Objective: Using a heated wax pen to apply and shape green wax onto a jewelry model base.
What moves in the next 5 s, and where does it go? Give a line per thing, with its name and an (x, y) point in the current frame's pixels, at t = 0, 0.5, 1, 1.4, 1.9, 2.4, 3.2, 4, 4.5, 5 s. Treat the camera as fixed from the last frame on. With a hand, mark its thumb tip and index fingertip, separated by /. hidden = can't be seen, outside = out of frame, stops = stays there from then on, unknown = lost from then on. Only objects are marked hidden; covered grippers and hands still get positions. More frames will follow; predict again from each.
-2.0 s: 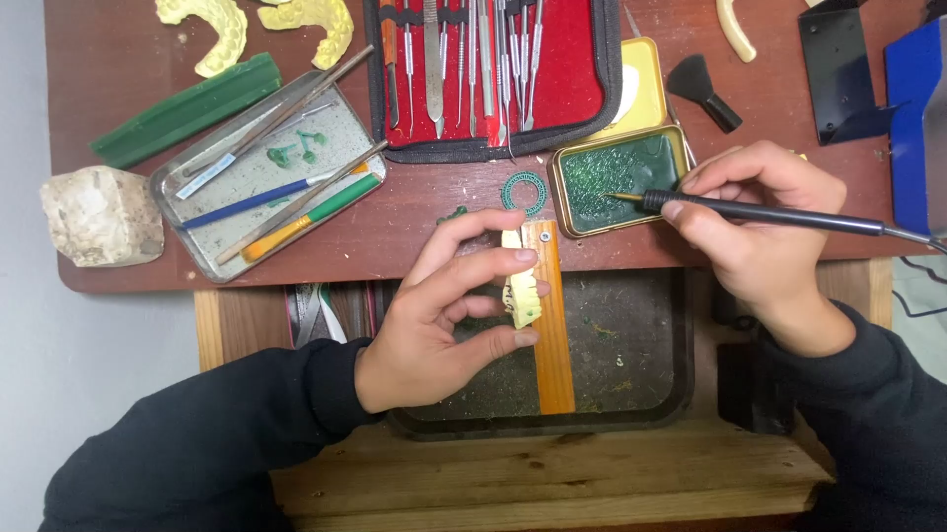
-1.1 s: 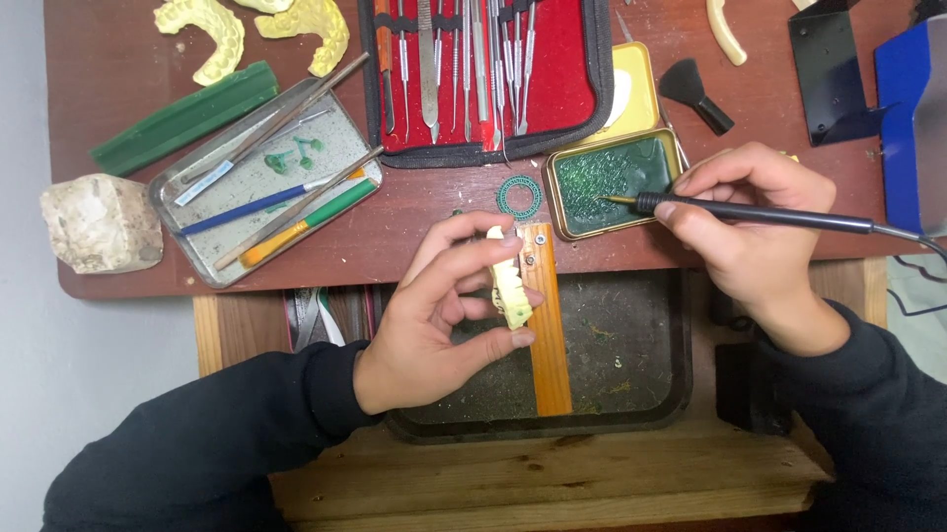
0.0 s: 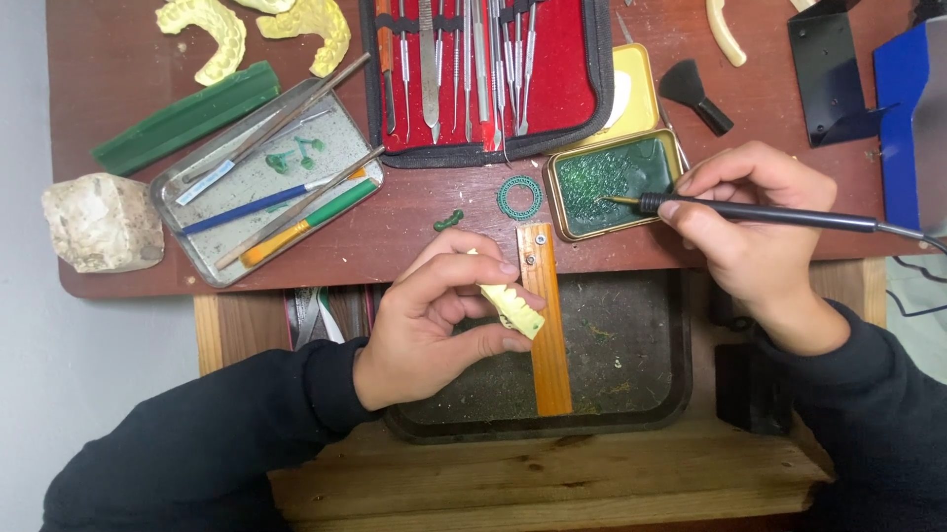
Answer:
yellow dental cast with green wax spot: (511, 304) (510, 319) stops
black electric wax pen: (749, 211) (767, 208) (698, 285) (690, 288) stops
left hand: (519, 343)/(510, 281) (519, 351)/(508, 306) stops
right hand: (665, 192)/(688, 191) (683, 189)/(705, 185) (641, 321)/(654, 285) (635, 330)/(647, 290) (632, 328)/(646, 290) stops

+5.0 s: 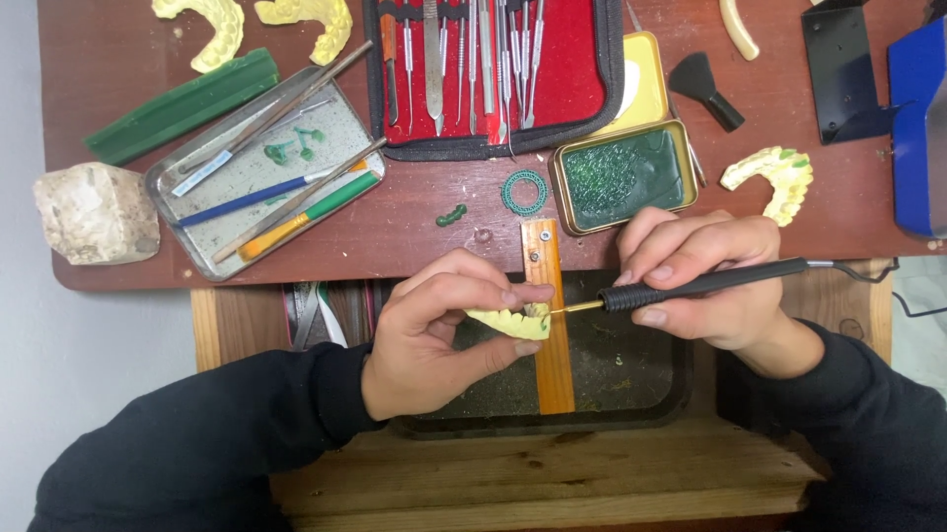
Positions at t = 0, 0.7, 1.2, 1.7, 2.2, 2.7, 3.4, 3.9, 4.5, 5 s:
yellow dental cast with green wax spot: (518, 324) (519, 325) (519, 325) (518, 325) (517, 325) (518, 324) (513, 313) (512, 299) (508, 278) (520, 281)
black electric wax pen: (697, 284) (696, 285) (697, 283) (699, 284) (698, 284) (698, 284) (779, 215) (756, 207) stops
left hand: (534, 353)/(511, 311) (533, 352)/(511, 311) (532, 352)/(513, 311) (533, 350)/(513, 313) (533, 352)/(510, 311) (533, 354)/(511, 312) (522, 333)/(514, 285) (529, 353)/(516, 274) (524, 327)/(498, 234) (524, 330)/(515, 247)
right hand: (637, 323)/(655, 285) (636, 324)/(655, 286) (637, 323)/(656, 285) (639, 325)/(655, 286) (637, 321)/(654, 286) (637, 321)/(655, 286) (691, 201)/(731, 194) (671, 185)/(701, 184) stops

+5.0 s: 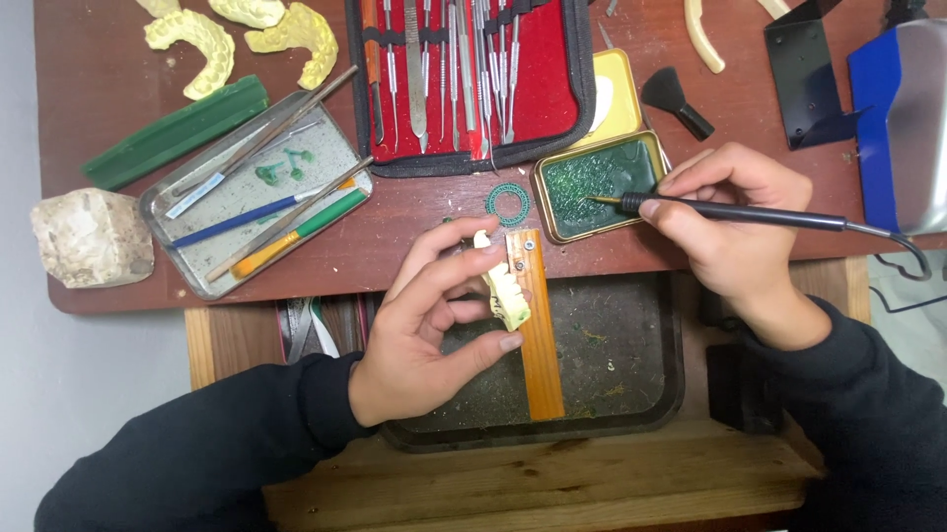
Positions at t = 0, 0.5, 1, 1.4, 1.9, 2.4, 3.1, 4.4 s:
yellow dental cast with green wax spot: (505, 290) (547, 281) (530, 283) (526, 283) (533, 289) (529, 295) (529, 301) (520, 317)
black electric wax pen: (725, 211) (721, 214) (724, 211) (725, 214) (725, 213) (724, 212) (729, 210) (686, 276)
left hand: (511, 337)/(497, 257) (548, 334)/(551, 244) (537, 332)/(533, 252) (533, 332)/(525, 251) (539, 342)/(528, 257) (539, 349)/(527, 264) (532, 359)/(531, 261) (511, 346)/(535, 277)
right hand: (644, 195)/(669, 192) (640, 197)/(662, 194) (642, 194)/(665, 190) (643, 195)/(666, 191) (642, 195)/(664, 192) (643, 195)/(665, 192) (647, 194)/(671, 190) (632, 320)/(645, 280)

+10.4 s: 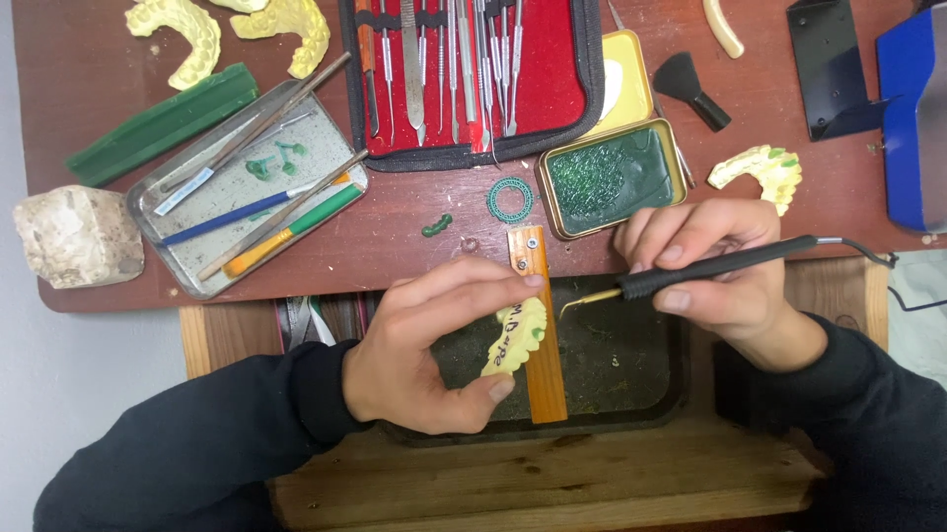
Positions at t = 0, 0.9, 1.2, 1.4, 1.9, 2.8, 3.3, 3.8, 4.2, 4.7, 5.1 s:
yellow dental cast with green wax spot: (519, 334) (522, 311) (525, 307) (525, 305) (529, 307) (528, 312) stops
black electric wax pen: (710, 267) (776, 198) (751, 207) (747, 207) (749, 208) (752, 208) (767, 203) (705, 283) (695, 287) stops
left hand: (510, 370)/(533, 287) (533, 361)/(511, 262) (538, 354)/(526, 280) (538, 349)/(522, 275) (541, 351)/(525, 270) (542, 362)/(527, 280) (541, 356)/(523, 273) (544, 363)/(526, 282) stops
right hand: (661, 304)/(668, 267) (687, 184)/(724, 179) (662, 186)/(692, 183) (657, 188)/(686, 185) (662, 185)/(690, 184) (665, 185)/(691, 184) (681, 178)/(706, 173) (647, 320)/(656, 285) (635, 327)/(647, 290) stops

